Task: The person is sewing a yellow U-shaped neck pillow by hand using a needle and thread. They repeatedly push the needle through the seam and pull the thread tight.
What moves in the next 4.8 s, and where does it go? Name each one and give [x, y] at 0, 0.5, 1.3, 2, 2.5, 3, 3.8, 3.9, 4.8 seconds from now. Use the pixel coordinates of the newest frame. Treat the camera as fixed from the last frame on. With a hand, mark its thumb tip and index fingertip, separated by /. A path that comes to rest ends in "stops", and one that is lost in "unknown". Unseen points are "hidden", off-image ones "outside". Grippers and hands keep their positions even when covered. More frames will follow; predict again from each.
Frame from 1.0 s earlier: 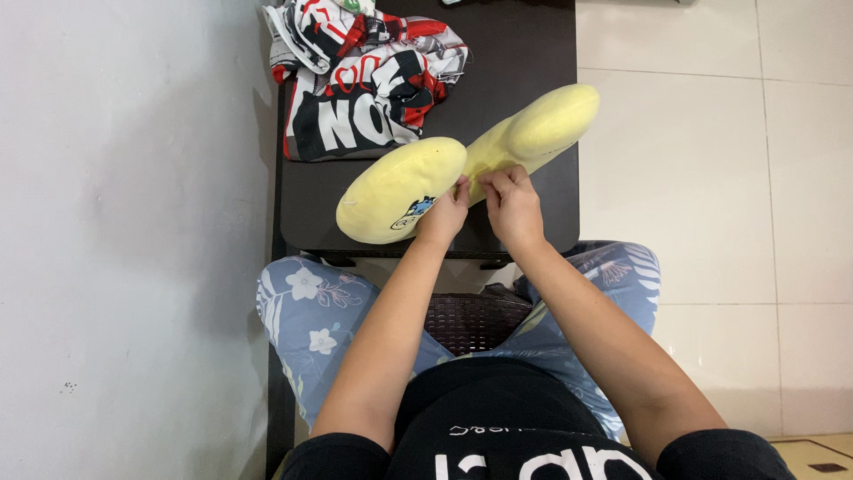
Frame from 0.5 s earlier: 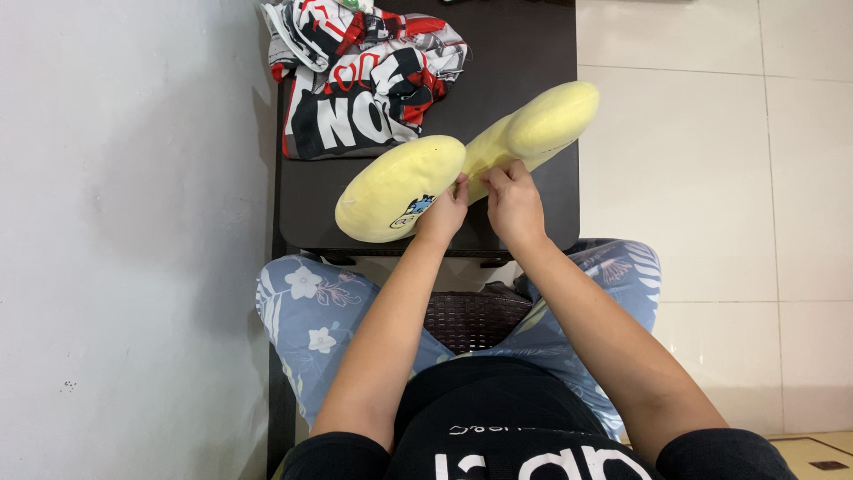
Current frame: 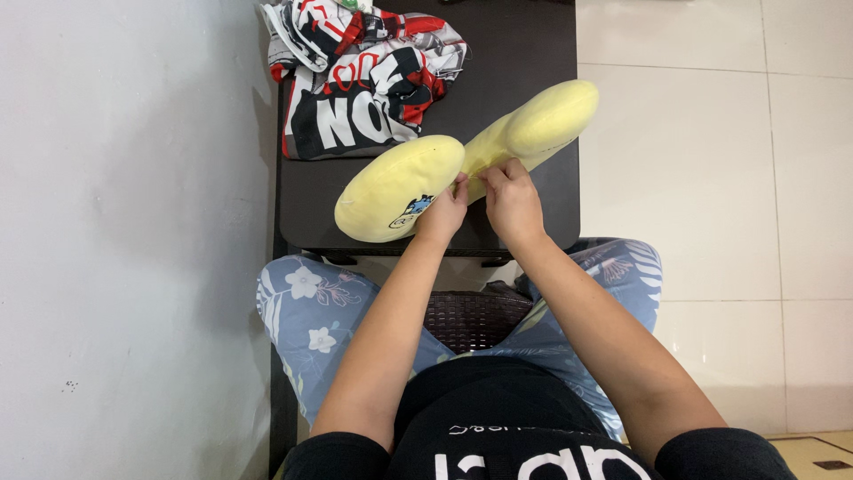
sewing needle with thread: [478, 176] [471, 178] [479, 169] [489, 160] [485, 202] [468, 190] stops
right hand: [488, 182]/[483, 176] [477, 174]/[482, 166] [489, 161]/[484, 155] [497, 158]/[496, 161] [496, 213]/[493, 207] [473, 195]/[477, 191] [474, 192]/[477, 189] stops

